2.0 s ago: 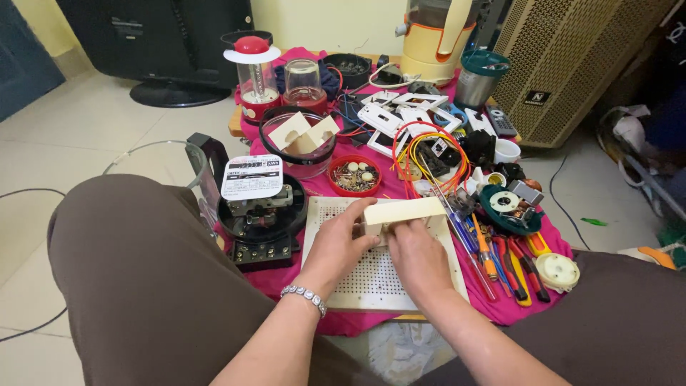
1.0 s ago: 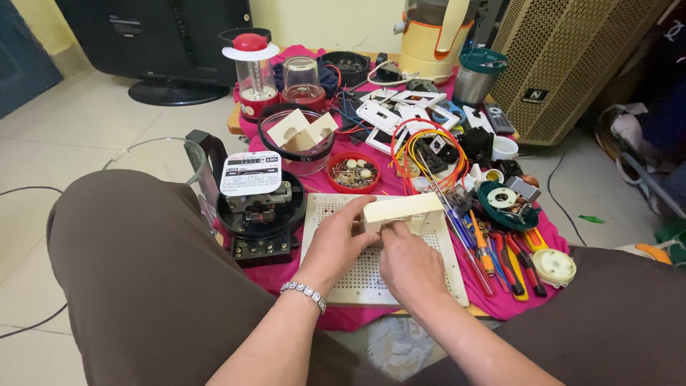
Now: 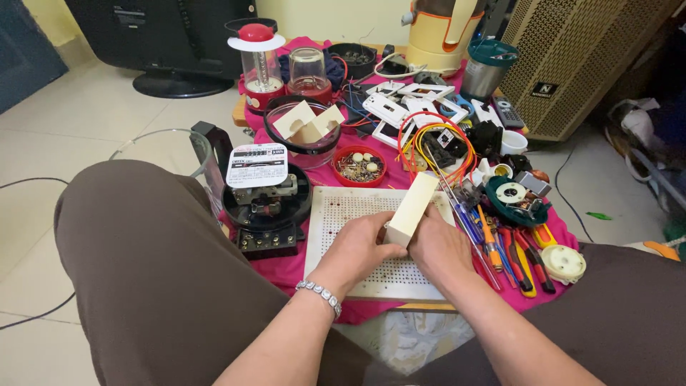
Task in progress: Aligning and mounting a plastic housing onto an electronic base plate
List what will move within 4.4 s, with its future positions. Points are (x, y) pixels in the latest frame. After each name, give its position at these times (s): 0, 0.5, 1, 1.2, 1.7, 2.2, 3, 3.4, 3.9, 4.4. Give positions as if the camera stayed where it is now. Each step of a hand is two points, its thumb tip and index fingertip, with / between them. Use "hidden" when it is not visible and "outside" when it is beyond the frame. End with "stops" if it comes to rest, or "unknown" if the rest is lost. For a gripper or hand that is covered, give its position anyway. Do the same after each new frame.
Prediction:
right hand: (416, 241)/(416, 225) (423, 233)/(425, 237) (424, 221)/(425, 229) (418, 226)/(425, 234) (425, 229)/(429, 237) (424, 234)/(427, 241) (428, 225)/(431, 239) (428, 231)/(431, 241) (423, 231)/(429, 236) (429, 236)/(418, 233)

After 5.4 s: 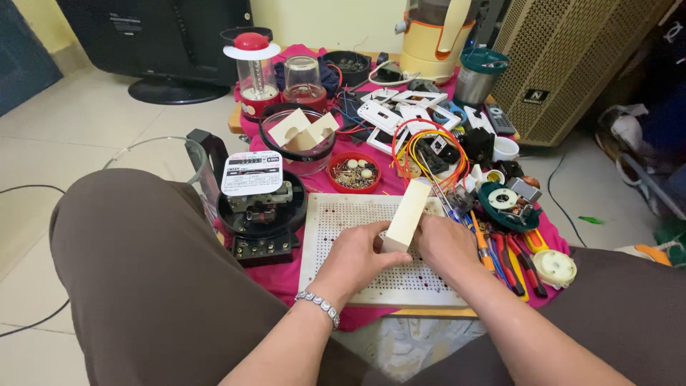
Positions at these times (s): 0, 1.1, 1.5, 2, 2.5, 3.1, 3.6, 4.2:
right hand: (418, 228)/(424, 236) (415, 229)/(424, 237) (412, 233)/(418, 243) (414, 232)/(418, 248) (415, 227)/(421, 240) (415, 226)/(423, 233) (407, 235)/(412, 238) (406, 232)/(410, 238)

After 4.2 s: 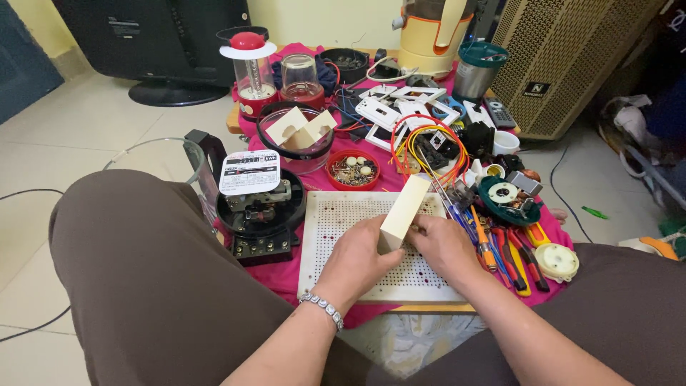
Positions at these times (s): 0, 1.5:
cream rectangular plastic housing: (404, 212) (391, 206)
right hand: (406, 229)/(411, 235) (390, 217)/(396, 217)

